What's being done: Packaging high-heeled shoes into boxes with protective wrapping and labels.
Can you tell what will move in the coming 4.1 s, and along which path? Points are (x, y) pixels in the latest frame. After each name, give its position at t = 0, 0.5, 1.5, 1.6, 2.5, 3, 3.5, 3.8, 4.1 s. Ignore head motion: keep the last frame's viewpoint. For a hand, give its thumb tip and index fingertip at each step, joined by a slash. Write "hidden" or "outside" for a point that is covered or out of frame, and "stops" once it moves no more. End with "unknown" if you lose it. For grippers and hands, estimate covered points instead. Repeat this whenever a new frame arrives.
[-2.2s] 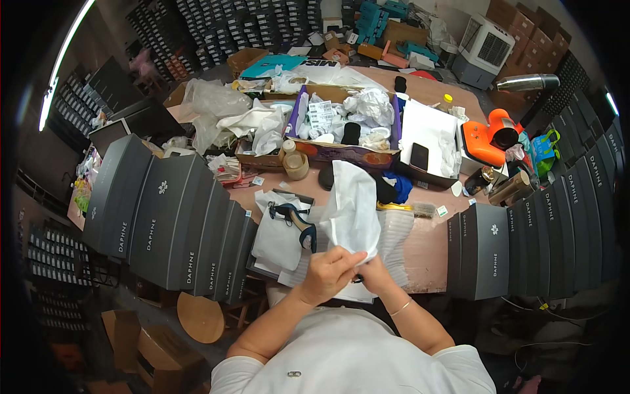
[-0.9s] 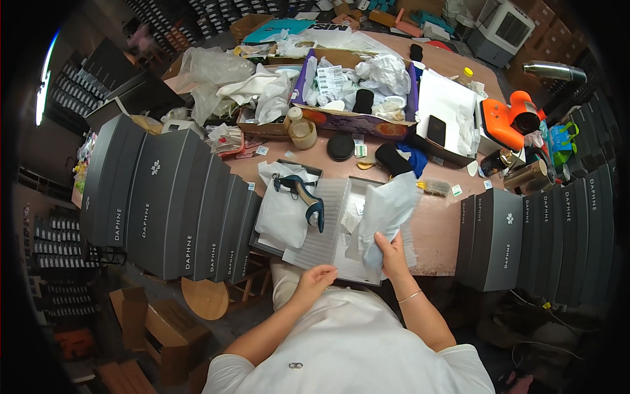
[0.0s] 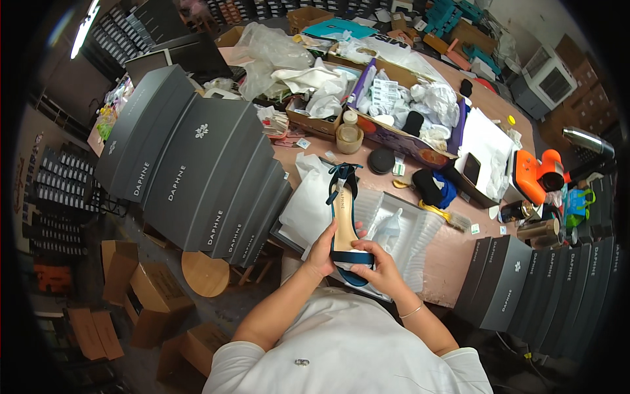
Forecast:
teal high-heeled sandal: (345, 225) (342, 284) (423, 240) (421, 242) (425, 265) hidden hidden hidden hidden
white shoe bag: (308, 202) (308, 202) (345, 166) (344, 165) (434, 253) (445, 263) (445, 263) (444, 265) (461, 270)
ribbed white foam sheet: (368, 212) (368, 212) (368, 212) (368, 212) (368, 212) (339, 227) (381, 247) (394, 247) (404, 252)
left hand: (332, 218)/(354, 219) (346, 273)/(350, 285) (347, 191)/(345, 182) (347, 195)/(349, 182) (404, 320)/(430, 306) (325, 264)/(327, 258) (365, 274)/(372, 266) (376, 263)/(375, 251) (392, 259)/(392, 250)
right hand: (352, 267)/(358, 248) (402, 304)/(389, 257) (454, 271)/(439, 263) (454, 271)/(437, 265) (424, 281)/(428, 266) (378, 257)/(388, 246) (373, 270)/(377, 255) (447, 268)/(449, 260) (476, 268)/(477, 258)

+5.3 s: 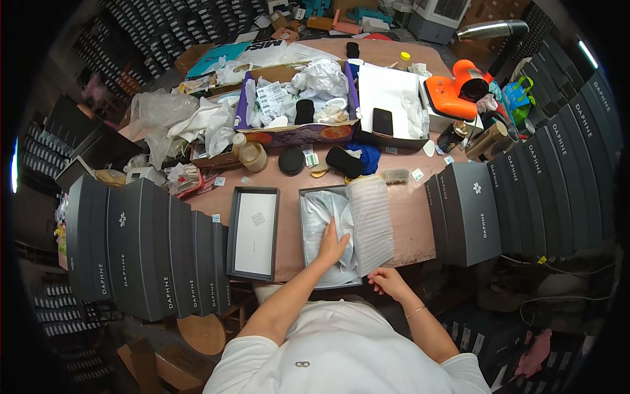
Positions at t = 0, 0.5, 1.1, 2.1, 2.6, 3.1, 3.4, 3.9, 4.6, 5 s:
ribbed white foam sheet: (370, 225) (328, 226) hidden hidden hidden hidden hidden hidden hidden hidden
gray DAPHNE shoebox lid: (253, 232) (251, 227) (327, 239) (495, 203) stops
gray DAPHNE shoebox lid: (123, 246) (123, 246) (123, 246) (117, 250) (189, 250) (311, 227) (247, 255) (239, 255) stops
gray shoebox base: (156, 249) (156, 249) (156, 249) (157, 252) (209, 250) (331, 238) stops
ribbed white foam sheet: hidden hidden hidden hidden hidden (341, 206) (329, 238) (275, 240) (276, 247) (276, 247)
white paper labels: hidden hidden hidden hidden hidden hidden hidden (326, 238) (307, 260) (297, 266)
left hand: (343, 234)/(329, 216) (269, 260)/(263, 252) (306, 260)/(303, 254) (124, 282)/(117, 282) (222, 296)/(195, 286) (286, 244)/(281, 237) (237, 248)/(223, 236) (356, 276)/(352, 256) (301, 243)/(317, 239) (287, 250)/(301, 247)
right hand: (370, 274)/(365, 274) (324, 258)/(324, 224) (347, 248)/(349, 241) (288, 253)/(272, 221) (251, 266)/(244, 223) (339, 242)/(334, 246) (340, 259)/(340, 239) (286, 299)/(273, 287) (317, 271)/(308, 249) (321, 256)/(329, 253)

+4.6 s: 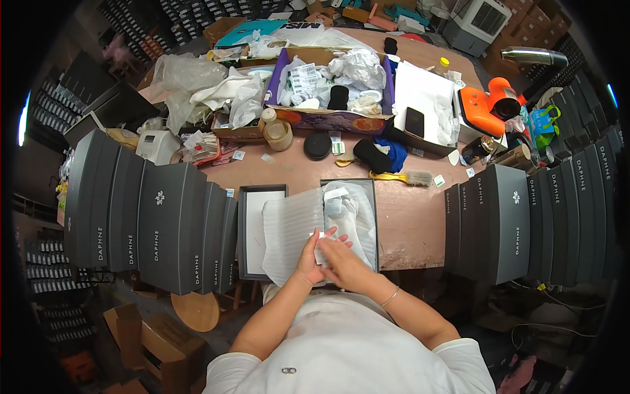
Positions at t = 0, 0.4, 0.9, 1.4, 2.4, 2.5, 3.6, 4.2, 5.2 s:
gray shoebox base: (350, 230) (350, 230) (350, 230) (350, 230) (338, 224) (338, 222) (331, 219) stops
ribbed white foam sheet: (292, 234) (292, 234) (292, 234) (339, 229) (330, 229) (328, 227) (332, 212) stops
white paper labels: (322, 250) (309, 255) (322, 256) hidden hidden hidden hidden hidden hidden
white shoe bag: (348, 217) (345, 220) (422, 223) stops
white shoe bag: hidden hidden hidden (350, 221) (350, 221) (350, 221) (283, 221) (310, 216) (233, 189)
teal high-heeled sandal: hidden hidden hidden hidden hidden hidden (311, 258) hidden (345, 208)
left hand: (318, 232)/(333, 230) (301, 237)/(315, 235) (334, 248)/(332, 241) (349, 242)/(325, 233) (312, 235)/(311, 215) (313, 235)/(310, 216) (294, 228)/(303, 222) (265, 244)/(293, 218) (216, 266)/(209, 245)
right hand: (331, 263)/(326, 240) (333, 248)/(341, 246) (411, 230)/(419, 221) (408, 229)/(406, 229) (376, 221)/(363, 217) (371, 221)/(360, 220) (338, 248)/(341, 247) (351, 251)/(345, 232) (372, 233)/(362, 232)

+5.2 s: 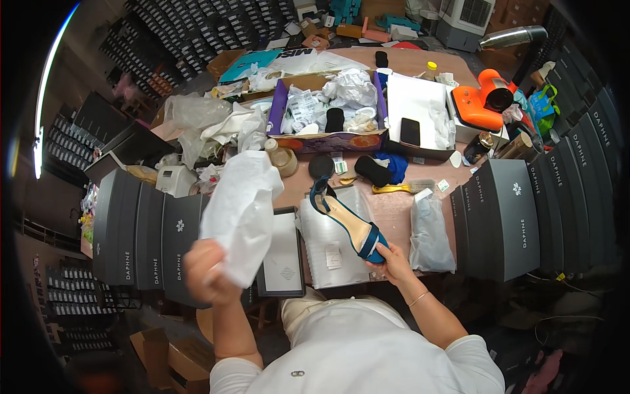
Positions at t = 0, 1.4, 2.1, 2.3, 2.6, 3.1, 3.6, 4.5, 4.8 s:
white shoe bag: (241, 215) (259, 230) stops
teal high-heeled sandal: (348, 223) (313, 249) (329, 258) (332, 260) (332, 261) (276, 238) (266, 220) (282, 260) (304, 272)
black oval sponge: (373, 170) (373, 170) (373, 170) (373, 170) (373, 170) (371, 170) (323, 165) (333, 281) (317, 241)
left hand: (222, 276)/(216, 260) (293, 249)/(324, 246) (300, 252)/(313, 243) (307, 251)/(318, 243) (314, 255)/(318, 244) (268, 243)/(273, 226) (250, 220)/(274, 216) (274, 268)/(304, 267) (293, 276)/(317, 276)
right hand: (376, 244)/(367, 244) (318, 266)/(310, 249) (367, 242)/(345, 251) (373, 242)/(342, 253) (372, 241)/(344, 254) (371, 184)/(373, 165) (333, 174)/(327, 157) (345, 292)/(335, 282) (338, 252)/(320, 244)

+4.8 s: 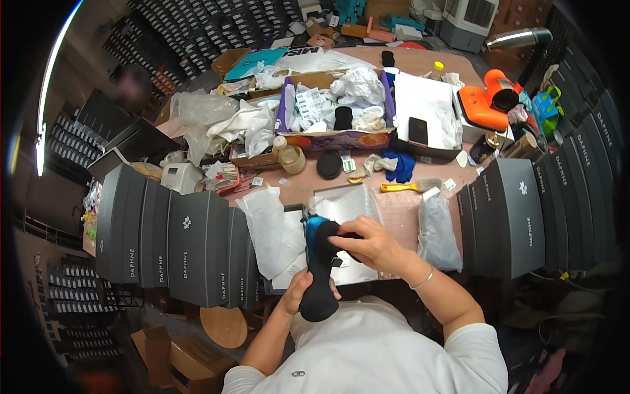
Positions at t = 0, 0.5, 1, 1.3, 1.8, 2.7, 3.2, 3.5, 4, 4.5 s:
white shoe bag: (438, 230) (436, 232) (364, 227) (338, 239) (346, 255) (335, 207) stops
teal high-heeled sandal: (319, 268) (288, 222) (288, 239) stops
teal high-heeled sandal: hidden hidden hidden (347, 220) (389, 256) (378, 209) (333, 238) (330, 238) (333, 244) (350, 248)
black oval sponge: (333, 236) (400, 200) stops
white paper stuffing wad: hidden hidden hidden hidden hidden (387, 244) (345, 242) (344, 245) (335, 273) hidden
left hand: (307, 272)/(330, 273) (308, 240)/(298, 224) (350, 242)/(352, 235) (302, 245)/(322, 245) (267, 231)/(285, 226) (362, 230)/(366, 217) (336, 240)/(339, 230) (333, 243)/(336, 234) (331, 245)/(341, 243) (328, 241)/(339, 238)
right hand: (353, 248)/(336, 240) (428, 240)/(442, 227) (390, 241)/(396, 227) (333, 294)/(328, 280) (385, 265)/(376, 242) (400, 239)/(392, 226) (352, 258)/(357, 234) (348, 264)/(352, 242) (336, 287)/(339, 272) (373, 241)/(352, 245)

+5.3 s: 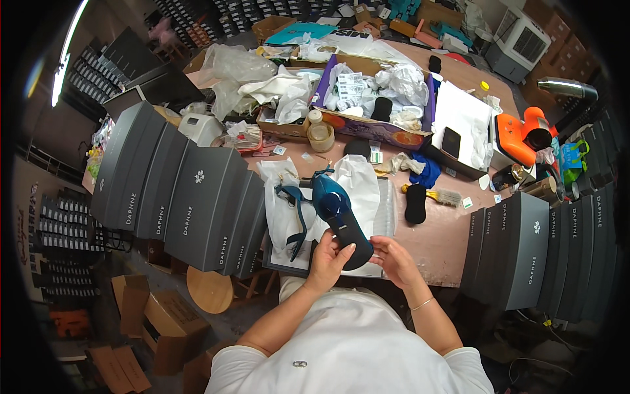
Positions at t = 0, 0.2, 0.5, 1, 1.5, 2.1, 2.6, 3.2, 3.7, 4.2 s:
ribbed white foam sheet: (384, 212) (384, 212) (384, 212) (384, 212) (384, 212) (384, 212) (384, 212) (365, 224) (359, 220) (359, 220)
white shoe bag: (356, 192) (356, 192) (356, 192) (350, 204) (383, 155) (349, 194) (394, 223) (460, 243) (432, 215) (432, 215)
teal high-heeled sandal: (296, 217) (296, 217) (296, 217) (296, 217) (296, 217) (296, 217) (296, 217) (296, 217) (305, 211) (347, 236)
teal high-heeled sandal: (341, 221) (341, 224) (352, 262) (396, 241) (424, 244) (372, 265) (393, 234) hidden hidden hidden
left hand: (352, 245)/(346, 226) (352, 251)/(347, 234) (337, 273)/(345, 260) (342, 154)/(338, 152) (367, 167)/(355, 165) (326, 233)/(340, 213) (381, 282)/(391, 275) (353, 243)/(344, 218) (304, 244)/(305, 233) (315, 187)/(316, 169)
right hand: (389, 245)/(371, 239) (394, 237)/(378, 229) (392, 250)/(379, 221) (408, 287)/(390, 253) (452, 285)/(414, 269) (401, 284)/(371, 260) (387, 244)/(390, 227) (441, 257)/(444, 245) (360, 233)/(360, 205) (378, 274)/(362, 255)

